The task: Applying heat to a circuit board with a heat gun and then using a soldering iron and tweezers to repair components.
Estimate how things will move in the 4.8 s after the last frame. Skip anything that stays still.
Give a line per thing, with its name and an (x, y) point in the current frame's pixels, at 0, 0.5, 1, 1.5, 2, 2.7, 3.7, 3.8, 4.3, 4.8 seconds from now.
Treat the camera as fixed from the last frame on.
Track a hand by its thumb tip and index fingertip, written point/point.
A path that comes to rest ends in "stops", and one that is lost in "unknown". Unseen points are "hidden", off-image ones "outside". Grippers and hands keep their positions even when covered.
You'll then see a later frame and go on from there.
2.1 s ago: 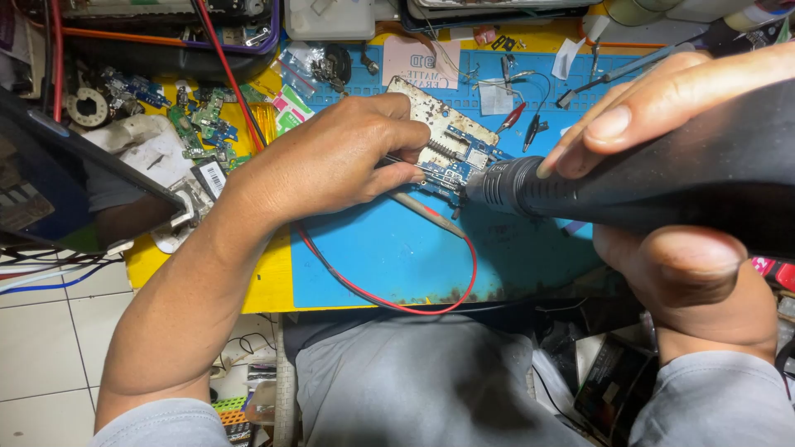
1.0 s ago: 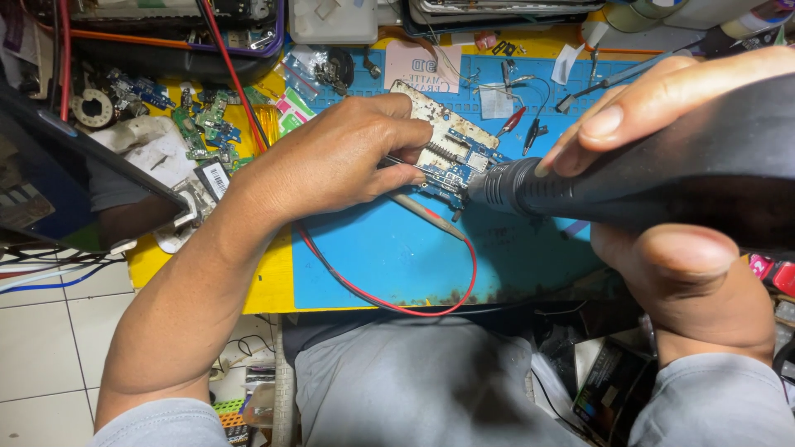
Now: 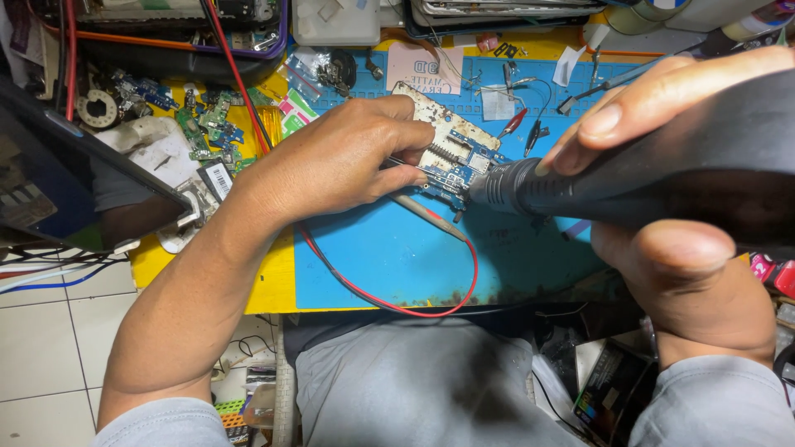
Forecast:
right hand: (703, 277)/(607, 132) (700, 277)/(595, 136) (692, 267)/(603, 127) (692, 271)/(605, 127) (688, 274)/(593, 132) (691, 271)/(605, 128) (692, 271)/(597, 132) (693, 279)/(602, 132) (690, 275)/(600, 134) (678, 272)/(598, 135)

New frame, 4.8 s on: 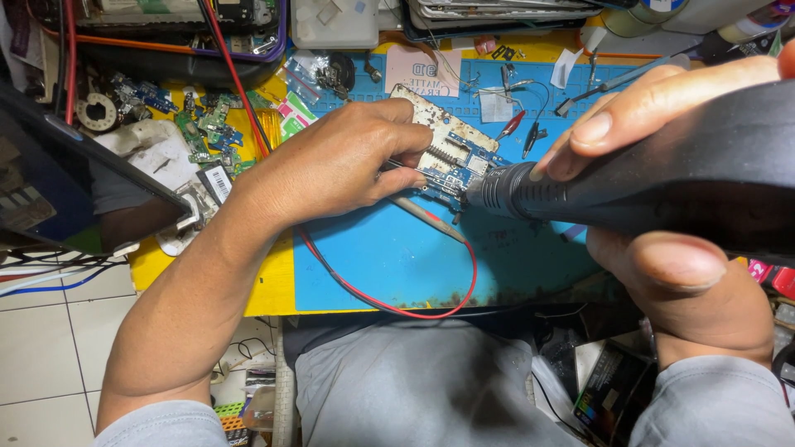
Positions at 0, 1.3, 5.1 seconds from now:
curved metal tweezers: (401, 166) (401, 166) (389, 82)
left hand: (420, 181)/(398, 171) (420, 183)/(397, 172) (379, 87)/(384, 89)

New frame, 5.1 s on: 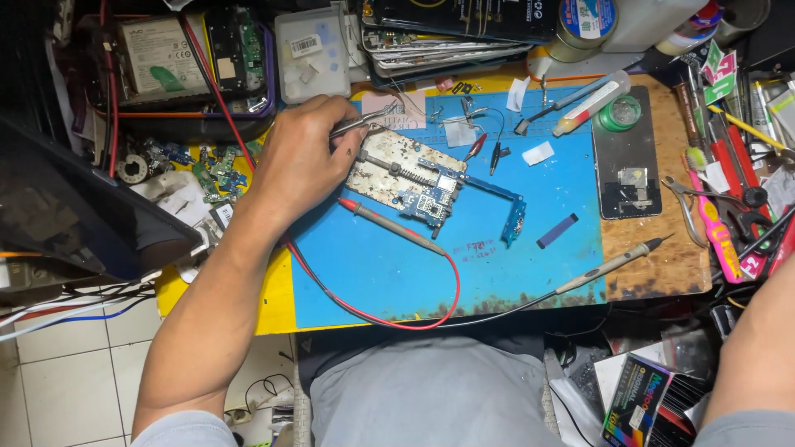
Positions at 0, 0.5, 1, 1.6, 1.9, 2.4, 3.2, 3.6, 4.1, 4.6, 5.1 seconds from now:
curved metal tweezers: (360, 120) (377, 142) (397, 148) (310, 85) (336, 108) (353, 115) (413, 159) stops
orange and gray flex ribbon cable: (390, 86) (390, 86) (390, 86) (390, 86) (390, 86) (390, 86) (461, 177) (460, 176) (464, 170) (465, 171) (463, 161)
left hand: (352, 126)/(357, 127) (375, 147)/(378, 142) (390, 151)/(388, 146) (320, 85)/(320, 89) (341, 118)/(347, 103) (344, 126)/(347, 110) (441, 166)/(442, 182) (435, 170)/(443, 179) (437, 168)/(441, 177) (440, 165)/(442, 173) (437, 159)/(442, 169)

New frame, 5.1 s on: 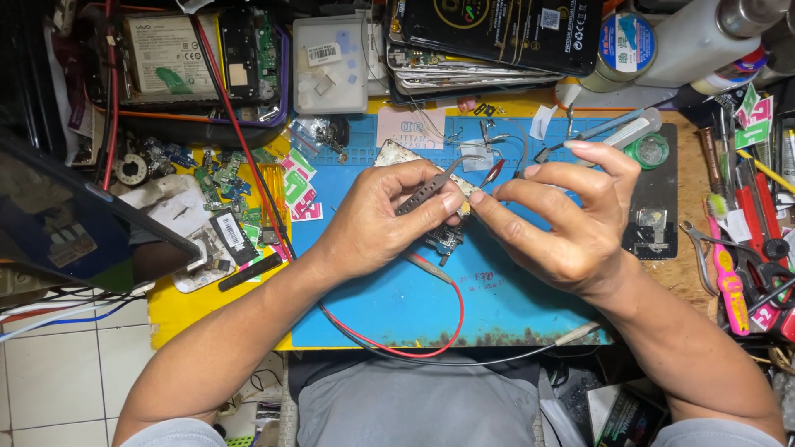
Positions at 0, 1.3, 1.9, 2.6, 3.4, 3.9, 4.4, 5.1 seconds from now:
curved metal tweezers: (425, 192) (421, 189) (427, 209) (465, 245) (407, 172) (374, 147) (395, 160) (413, 177)
orange and gray flex ribbon cable: (482, 199) (514, 170) (469, 175) (465, 166) (466, 193) (457, 178) (454, 184) (474, 202)
left hand: (456, 197)/(459, 205) (448, 198)/(458, 193) (466, 220)/(467, 204) (461, 229)/(477, 226) (445, 199)/(446, 188) (417, 160)/(409, 154) (436, 179)/(426, 180) (453, 199)/(444, 196)
right hand: (489, 199)/(474, 198) (494, 193)/(497, 186) (475, 216)/(474, 204) (474, 208)/(473, 198) (474, 223)/(478, 172) (501, 200)/(485, 177) (485, 202)/(485, 178) (501, 189)/(502, 188)

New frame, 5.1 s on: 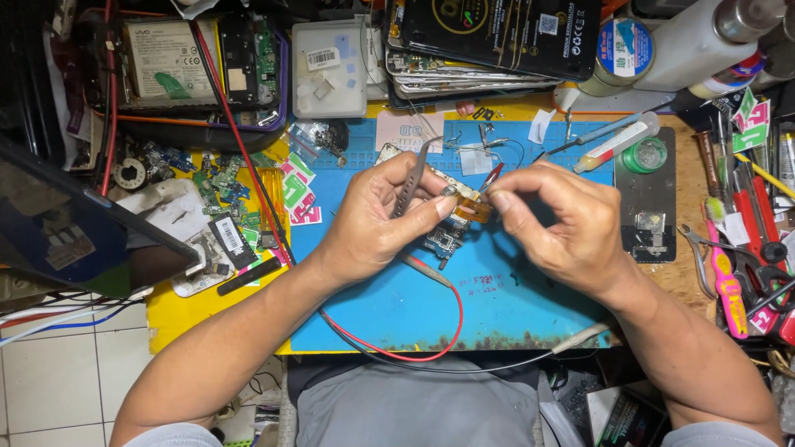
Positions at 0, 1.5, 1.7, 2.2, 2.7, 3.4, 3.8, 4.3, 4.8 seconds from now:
curved metal tweezers: (411, 181) (414, 182) (416, 184) (424, 194) stops
orange and gray flex ribbon cable: (472, 206) (476, 206) (479, 208) (499, 211) (481, 206) (479, 203) (481, 208) (482, 206) (475, 204)
left hand: (452, 204)/(442, 201) (446, 196)/(451, 207) (449, 199)/(453, 210) (454, 208)/(457, 218) (453, 213)/(460, 223) (455, 210)/(460, 216) (460, 214)/(465, 207) (460, 213)/(464, 210) (458, 213)/(456, 210)
right hand: (499, 193)/(500, 192) (491, 206)/(489, 199) (484, 216)/(489, 198) (481, 213)/(487, 196) (476, 208)/(481, 195) (476, 206)/(485, 199) (486, 202)/(492, 199) (485, 203)/(490, 200) (473, 212)/(482, 205)

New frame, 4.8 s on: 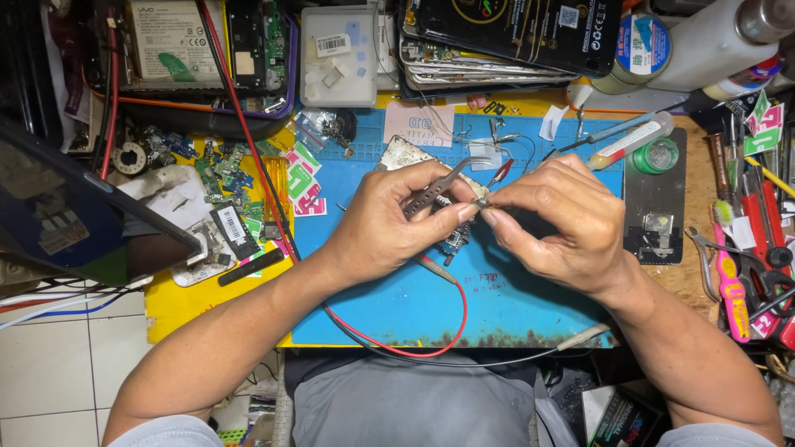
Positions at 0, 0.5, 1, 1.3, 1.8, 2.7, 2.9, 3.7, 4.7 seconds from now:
curved metal tweezers: (434, 191) (431, 191) (415, 171) (420, 167) (439, 208) (445, 215) (436, 218) (418, 221) (407, 163)
orange and gray flex ribbon cable: (487, 201) (493, 200) (500, 178) (522, 170) (530, 193) (522, 167) (515, 160) (530, 167) hidden
left hand: (469, 209)/(466, 206) (467, 204)/(466, 211) (441, 174)/(437, 163) (430, 175)/(434, 163) (434, 212)/(433, 203) (433, 214)/(423, 211) (427, 214)/(412, 211) (419, 224)/(405, 212) (405, 166)/(400, 160)
right hand: (484, 209)/(494, 201) (487, 205)/(497, 198) (499, 180)/(508, 171) (509, 174)/(516, 158) (541, 153)/(553, 146) (533, 152)/(539, 152) (530, 152)/(537, 151) (654, 187)/(660, 182) (513, 175)/(508, 160)

